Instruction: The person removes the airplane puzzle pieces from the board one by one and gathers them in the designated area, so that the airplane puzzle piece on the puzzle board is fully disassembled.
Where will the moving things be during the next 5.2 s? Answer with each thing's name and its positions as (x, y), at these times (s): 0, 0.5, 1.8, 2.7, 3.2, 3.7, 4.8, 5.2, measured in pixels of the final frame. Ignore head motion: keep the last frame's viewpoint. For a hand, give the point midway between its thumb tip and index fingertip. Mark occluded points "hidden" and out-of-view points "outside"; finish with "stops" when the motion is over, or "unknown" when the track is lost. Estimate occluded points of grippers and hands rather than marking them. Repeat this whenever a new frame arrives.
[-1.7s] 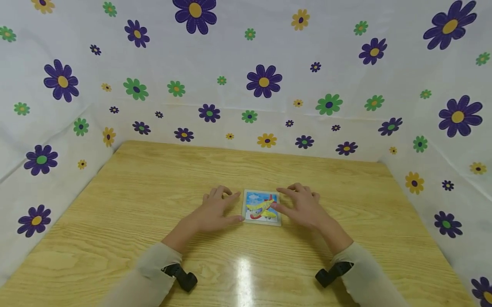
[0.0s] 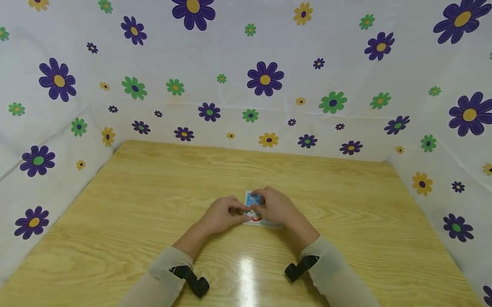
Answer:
blue puzzle piece with white cloud: (252, 199) (252, 199) (252, 197) (268, 198) (286, 199) (288, 198) hidden hidden
right hand: (252, 199) (252, 200) (251, 197) (272, 196) (288, 194) (291, 193) (284, 190) (269, 193)

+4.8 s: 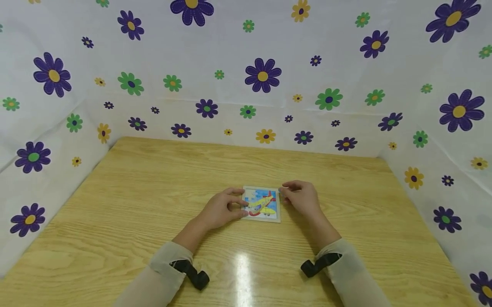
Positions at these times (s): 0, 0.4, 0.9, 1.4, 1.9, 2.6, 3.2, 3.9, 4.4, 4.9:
blue sky puzzle piece: (262, 194) (262, 194) (263, 193) (263, 193) (261, 194) (264, 195) (287, 194) (302, 191) stops
right hand: (281, 186) (267, 188) (253, 191) (252, 193) (260, 190) (265, 190) (288, 189) (305, 187) stops

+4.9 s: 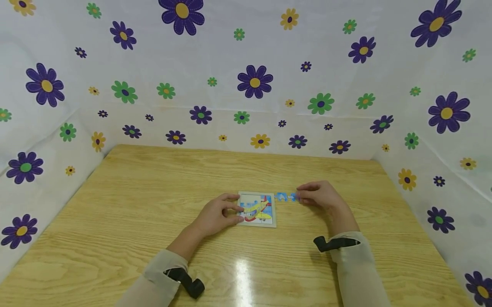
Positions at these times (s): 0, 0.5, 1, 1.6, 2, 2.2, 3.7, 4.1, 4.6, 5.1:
puzzle piece with red airplane tail: (267, 200) (267, 200) (267, 200) hidden hidden hidden (295, 195) (304, 196) (312, 196) (316, 199)
right hand: (296, 190) (288, 188) (270, 190) (260, 200) (261, 201) (261, 202) (296, 190) (304, 191) (312, 192) (315, 195)

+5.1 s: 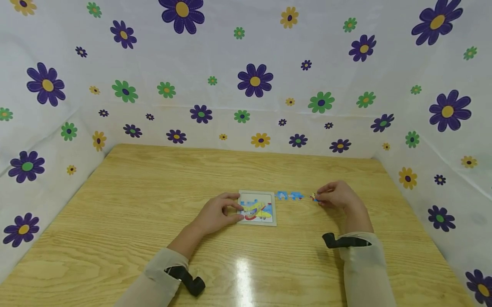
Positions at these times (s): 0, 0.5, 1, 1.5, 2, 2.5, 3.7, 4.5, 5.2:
puzzle piece with yellow wing tip: (247, 206) (247, 206) (247, 206) (247, 206) (247, 206) (247, 206) (246, 207) (256, 203) (270, 201)
right hand: (315, 194) (311, 191) (299, 188) (285, 189) (273, 192) (262, 196) (250, 204) (259, 198) (274, 197)

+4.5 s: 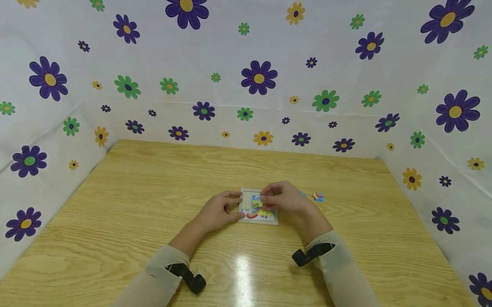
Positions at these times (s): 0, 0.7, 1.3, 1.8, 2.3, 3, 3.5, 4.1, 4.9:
puzzle piece with yellow wing tip: (258, 202) (272, 200) (284, 202) (284, 205) stops
right hand: (261, 197) (276, 196) (287, 198) (286, 200) (286, 202) (281, 196) (270, 198) (259, 199) (259, 197)

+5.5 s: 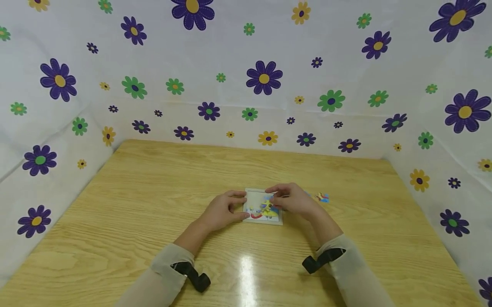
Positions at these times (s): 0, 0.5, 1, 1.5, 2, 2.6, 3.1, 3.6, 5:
puzzle piece with yellow airplane body: (268, 205) (273, 205) (284, 203) (299, 204) (304, 204) (304, 206) (303, 206) hidden hidden
right hand: (268, 195) (277, 198) (288, 199) (302, 201) (307, 200) (306, 203) (307, 200) (296, 198) (276, 204)

